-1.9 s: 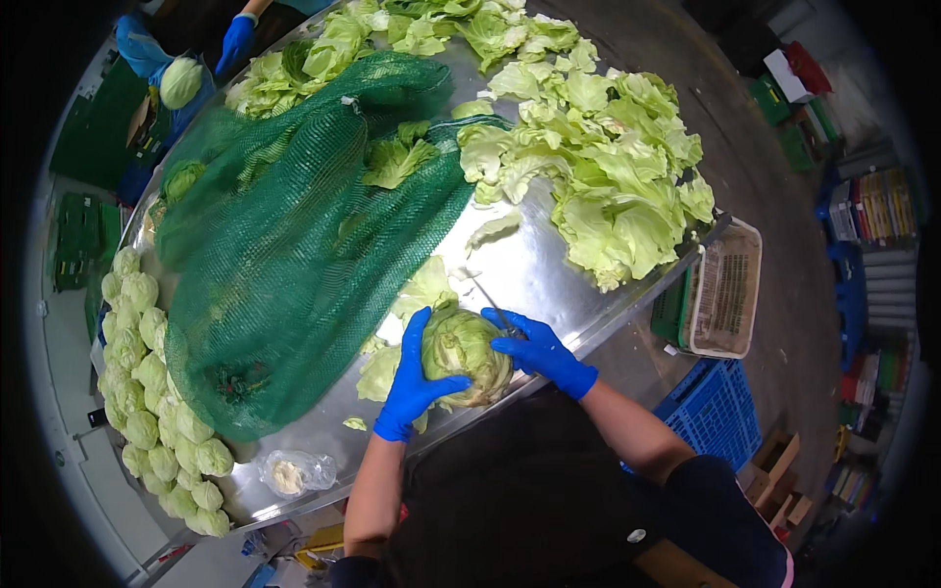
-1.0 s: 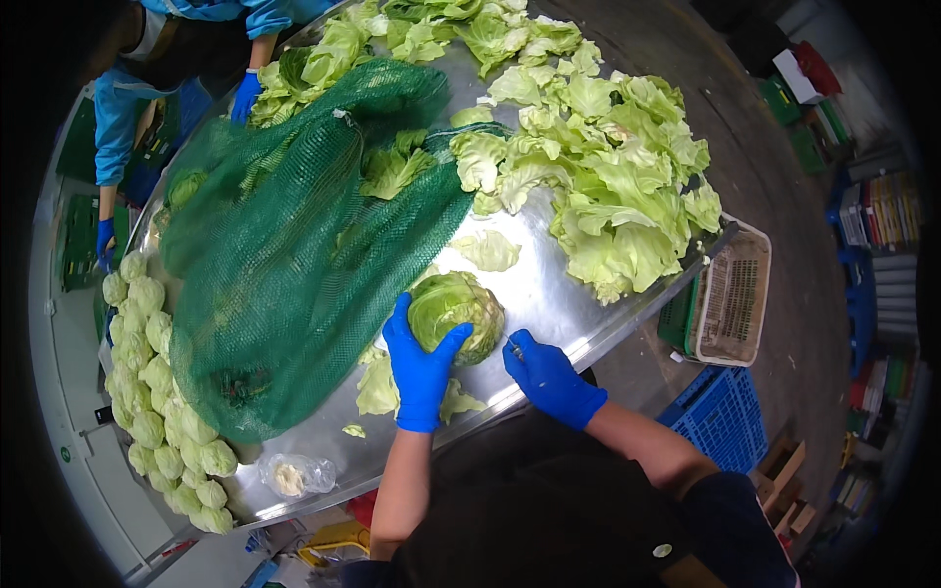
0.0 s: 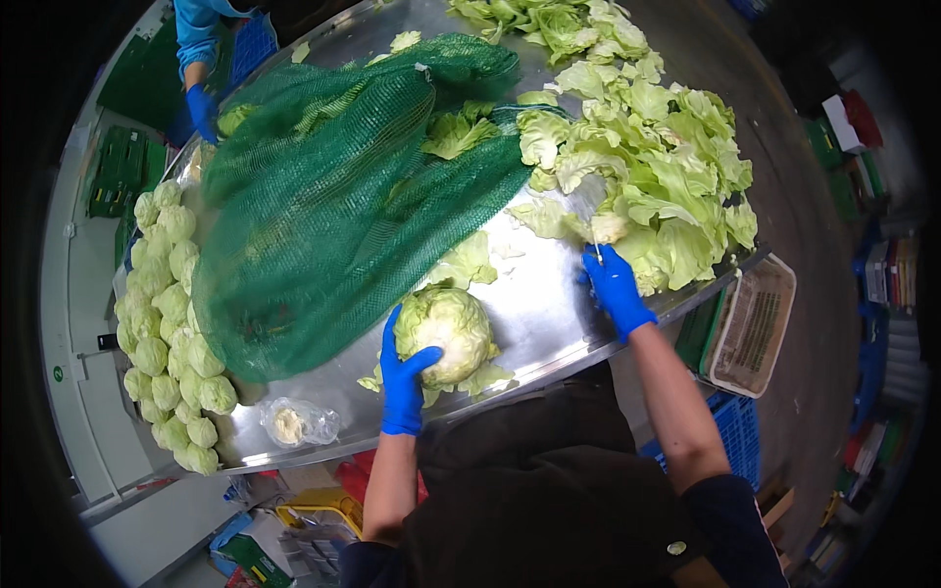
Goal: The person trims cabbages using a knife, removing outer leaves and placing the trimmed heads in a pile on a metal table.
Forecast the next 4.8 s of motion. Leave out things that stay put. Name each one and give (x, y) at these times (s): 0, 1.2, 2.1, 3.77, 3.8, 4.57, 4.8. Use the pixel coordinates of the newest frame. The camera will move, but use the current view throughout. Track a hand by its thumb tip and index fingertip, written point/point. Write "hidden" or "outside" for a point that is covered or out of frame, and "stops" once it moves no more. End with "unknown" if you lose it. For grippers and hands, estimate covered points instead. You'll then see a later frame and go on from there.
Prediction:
cabbage head: (444, 335) (487, 313) (483, 296) (493, 305) (495, 307) (496, 281) (510, 282)
knife: (598, 251) hidden (499, 305) (512, 242) (522, 238) (508, 282) (544, 239)
left hand: (438, 352)/(405, 307) (495, 354)/(457, 261) (505, 327)/(440, 270) (510, 351)/(459, 269) (508, 352)/(458, 269) (529, 313)/(451, 251) (531, 323)/(468, 254)
right hand: (583, 258)/(580, 263) (495, 321)/(494, 259) (509, 327)/(530, 273) (525, 261)/(536, 251) (526, 262)/(537, 250) (517, 305)/(540, 249) (538, 260)/(552, 248)

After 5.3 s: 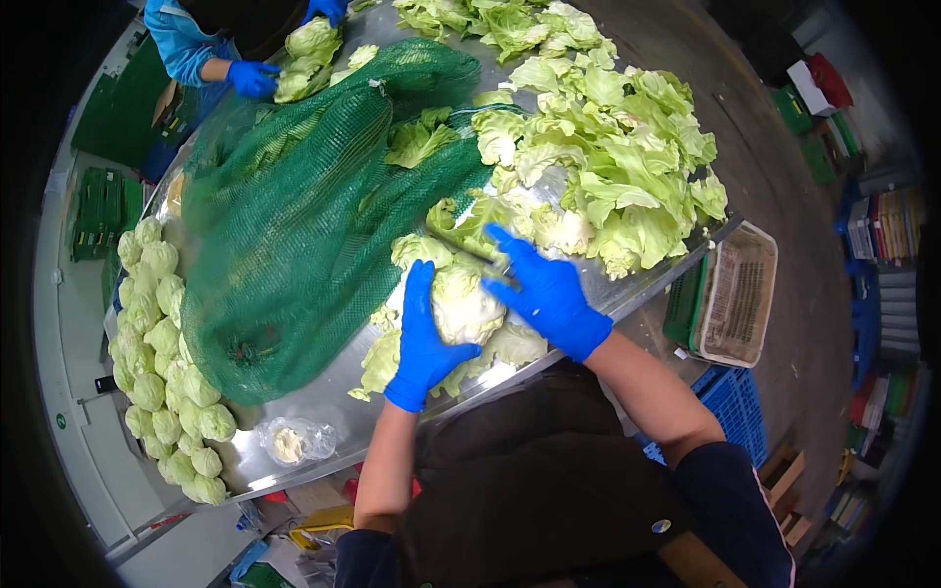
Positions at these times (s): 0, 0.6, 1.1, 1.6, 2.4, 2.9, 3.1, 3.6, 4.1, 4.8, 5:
cabbage head: (463, 304) (470, 301) (465, 316) (456, 324) (441, 319) (425, 322) (425, 326) (430, 330) (443, 330) (452, 272) (462, 272)
knife: (478, 257) (463, 252) (432, 285) (507, 243) (457, 282) (503, 236) (453, 281) (493, 238) (459, 317) (466, 280) (462, 264)
left hand: (478, 345)/(426, 267) (490, 334)/(431, 269) (484, 341)/(416, 275) (466, 358)/(409, 296) (473, 338)/(399, 288) (452, 339)/(375, 300) (444, 341)/(380, 302) (391, 336)/(406, 307) (404, 342)/(459, 330) (490, 293)/(410, 253) (505, 296)/(426, 250)
right hand: (487, 286)/(493, 228) (476, 274)/(480, 249) (464, 300)/(458, 278) (505, 272)/(493, 235) (474, 304)/(468, 270) (488, 247)/(502, 250) (454, 311)/(459, 279) (502, 255)/(509, 254) (466, 361)/(458, 294) (482, 295)/(485, 239) (480, 283)/(480, 238)

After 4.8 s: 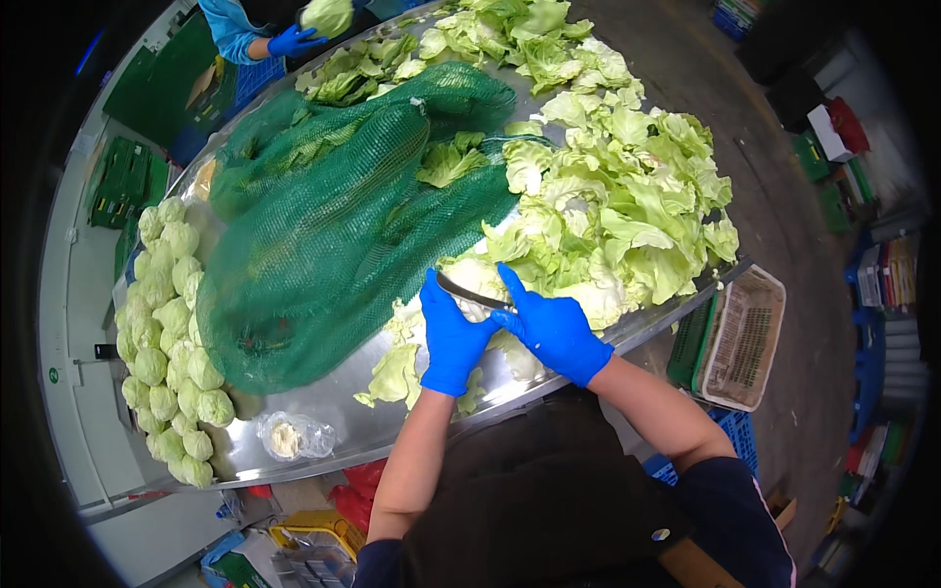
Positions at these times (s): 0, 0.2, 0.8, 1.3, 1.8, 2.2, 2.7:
cabbage head: (470, 291) (479, 292) (466, 325) (467, 326) (475, 342) (461, 354) (443, 356)
knife: (484, 300) (481, 284) (557, 250) (503, 334) (488, 278) (530, 271) (461, 314)
left hand: (504, 315)/(432, 269) (517, 320)/(447, 268) (492, 362)/(430, 306) (488, 340)/(435, 299) (490, 371)/(451, 311) (480, 362)/(434, 329) (462, 379)/(412, 324)
right hand: (497, 315)/(505, 263) (496, 304)/(500, 262) (543, 261)/(554, 259) (523, 352)/(529, 338) (478, 294)/(484, 281) (517, 280)/(522, 271) (470, 348)/(467, 302)

